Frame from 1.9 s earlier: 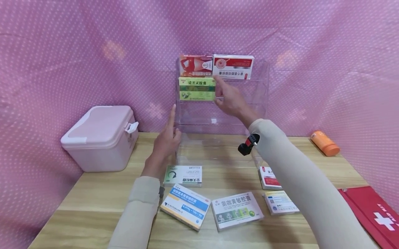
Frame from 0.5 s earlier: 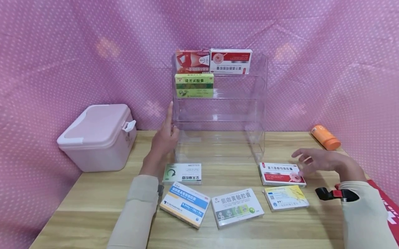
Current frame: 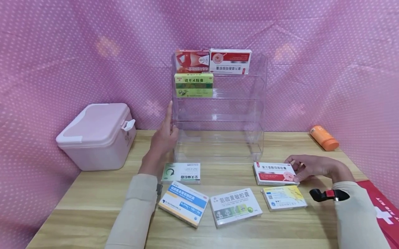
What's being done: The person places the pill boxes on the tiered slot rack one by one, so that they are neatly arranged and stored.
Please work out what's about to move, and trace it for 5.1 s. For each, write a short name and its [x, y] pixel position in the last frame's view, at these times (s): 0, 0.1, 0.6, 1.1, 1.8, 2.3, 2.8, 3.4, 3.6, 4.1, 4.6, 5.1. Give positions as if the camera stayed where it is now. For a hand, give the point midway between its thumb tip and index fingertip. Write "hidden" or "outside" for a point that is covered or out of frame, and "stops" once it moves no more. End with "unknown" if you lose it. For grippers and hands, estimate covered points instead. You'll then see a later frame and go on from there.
red and white pill box: [276, 173] [277, 173] [277, 173] [278, 175] [277, 173] [278, 165] [276, 142] [261, 110] [255, 97] [245, 73] [235, 76] [233, 85]
right hand: [286, 173] [286, 173] [285, 173] [286, 171] [284, 166] [286, 158] [287, 139] [275, 107] [269, 93] [257, 66] [249, 69] [245, 79]

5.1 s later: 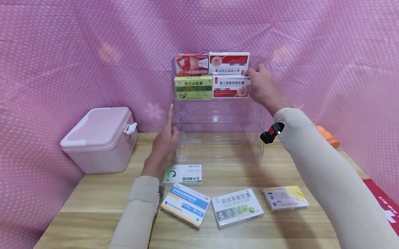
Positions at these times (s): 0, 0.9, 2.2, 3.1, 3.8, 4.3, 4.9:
white pill box with green picture strip: [237, 207] [237, 207] [238, 209] [238, 213] [236, 216] [234, 216] [231, 202]
right hand: [244, 81] [250, 99] [239, 203] [245, 208] [241, 205] [238, 200] [236, 188]

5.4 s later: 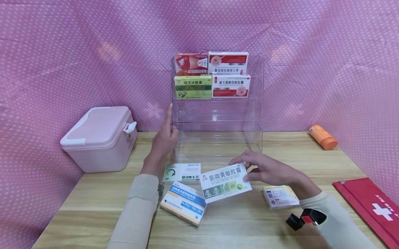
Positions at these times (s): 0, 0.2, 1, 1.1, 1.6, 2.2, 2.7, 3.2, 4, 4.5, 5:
white pill box with green picture strip: [226, 182] [225, 172] [224, 132] [223, 125] [216, 101] [201, 109] [195, 109] stops
yellow and white pill box: [282, 196] [282, 196] [282, 196] [282, 196] [282, 196] [282, 196] [282, 196] [282, 196] [282, 196] [281, 195] [262, 190]
right hand: [233, 172] [235, 163] [239, 130] [238, 123] [230, 101] [213, 104] [208, 105] [224, 113] [282, 175] [286, 192] [268, 189]

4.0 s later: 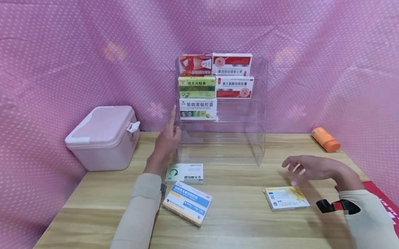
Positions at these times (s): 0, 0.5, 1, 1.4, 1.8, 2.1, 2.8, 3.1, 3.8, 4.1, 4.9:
yellow and white pill box: [286, 198] [286, 198] [268, 192] [270, 192] [270, 190] [269, 188] [269, 182] [267, 179] [260, 175] [258, 166] [265, 135]
right hand: [284, 176] [288, 194] [270, 190] [270, 190] [268, 183] [264, 178] [264, 169] [265, 167] [262, 164] [261, 156] [271, 135]

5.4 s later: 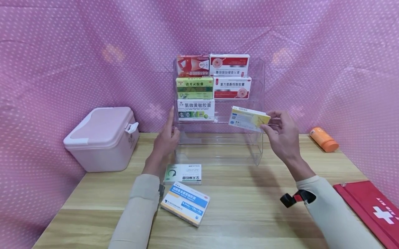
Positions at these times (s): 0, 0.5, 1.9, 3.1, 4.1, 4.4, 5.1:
yellow and white pill box: [249, 120] [242, 104] [234, 107] [230, 111] stops
right hand: [262, 121] [253, 103] [244, 103] [241, 107] [218, 148] [205, 183] [194, 206]

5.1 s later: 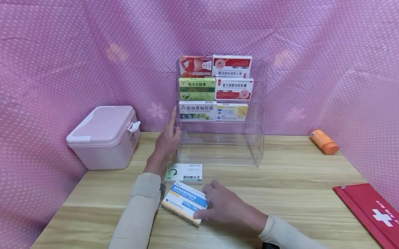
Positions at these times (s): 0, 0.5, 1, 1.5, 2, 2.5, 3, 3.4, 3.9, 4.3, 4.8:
blue, white and orange pill box: [185, 203] [190, 206] [196, 208] [198, 203] [204, 183] [212, 159] [218, 138] [219, 126] [213, 127] [200, 132] [197, 132]
right hand: [195, 205] [200, 206] [203, 200] [207, 191] [215, 174] [224, 153] [230, 135] [230, 123] [224, 125] [212, 128] [212, 131]

